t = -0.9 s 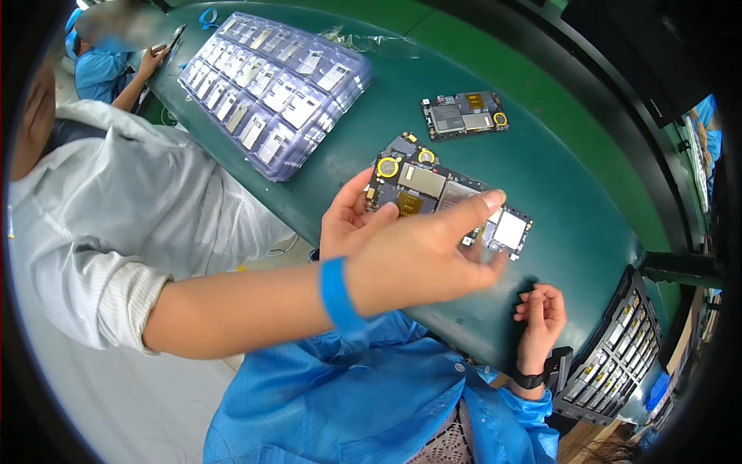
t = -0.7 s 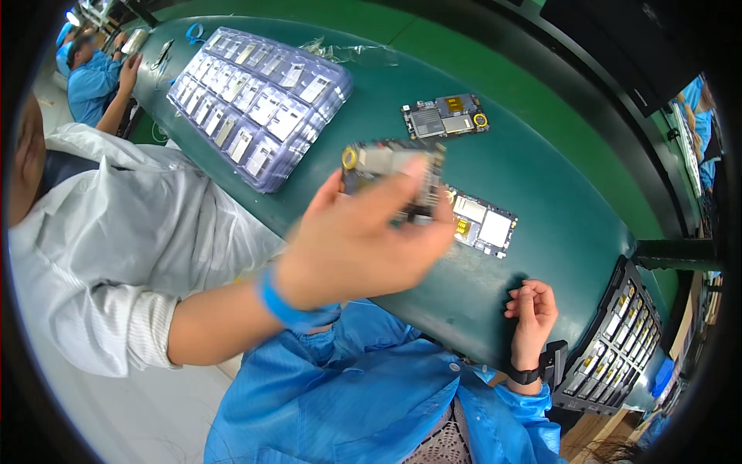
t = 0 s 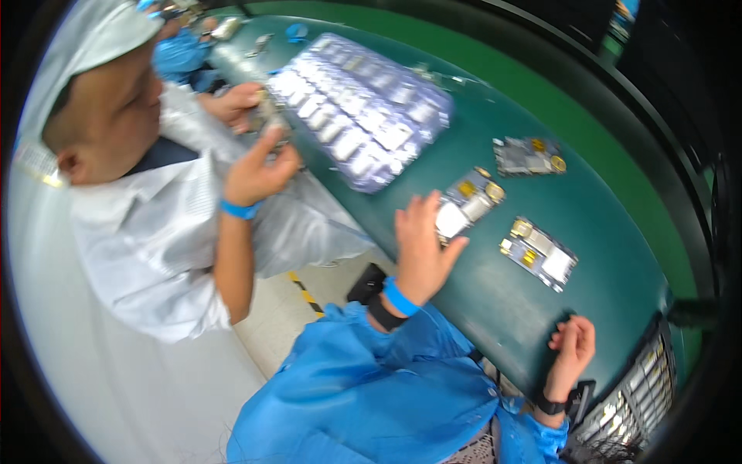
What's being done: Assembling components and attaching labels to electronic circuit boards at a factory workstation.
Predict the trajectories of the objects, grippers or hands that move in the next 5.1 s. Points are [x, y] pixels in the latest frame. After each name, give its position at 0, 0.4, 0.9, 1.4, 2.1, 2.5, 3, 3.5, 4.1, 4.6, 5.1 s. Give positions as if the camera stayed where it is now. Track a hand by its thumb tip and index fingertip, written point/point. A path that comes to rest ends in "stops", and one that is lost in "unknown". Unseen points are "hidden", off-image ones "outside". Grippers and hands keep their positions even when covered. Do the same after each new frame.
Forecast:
right hand: [573, 322]/[570, 318] [574, 318]/[570, 315] [575, 317]/[570, 316] [579, 322]/[576, 320] [577, 326]/[576, 334] [577, 326]/[578, 334] [577, 327]/[578, 333] [576, 328]/[576, 330] [574, 331]/[572, 330] stops

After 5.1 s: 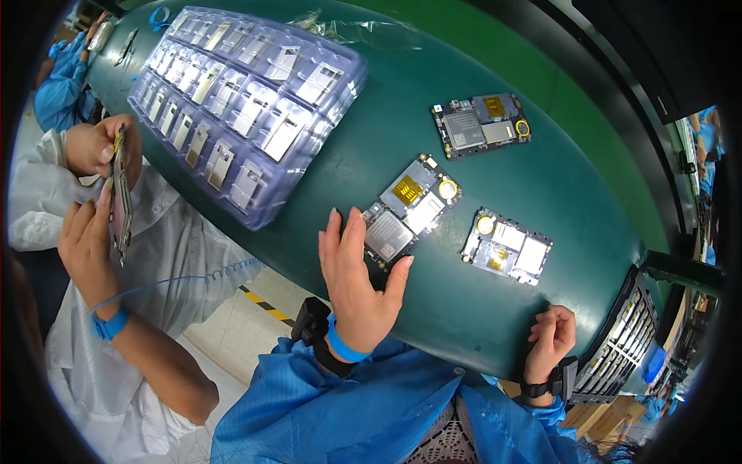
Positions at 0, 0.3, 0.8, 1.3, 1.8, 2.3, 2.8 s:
circuit board with metal shields and yellow ring: [121, 195] [121, 195] [121, 195] [121, 195] [121, 195] [121, 195] [400, 253]
right hand: [550, 310]/[549, 309] [556, 309]/[553, 308] [555, 298]/[556, 295] [554, 299]/[553, 295] [553, 293]/[549, 294] [548, 293]/[543, 294] [538, 300]/[535, 291]

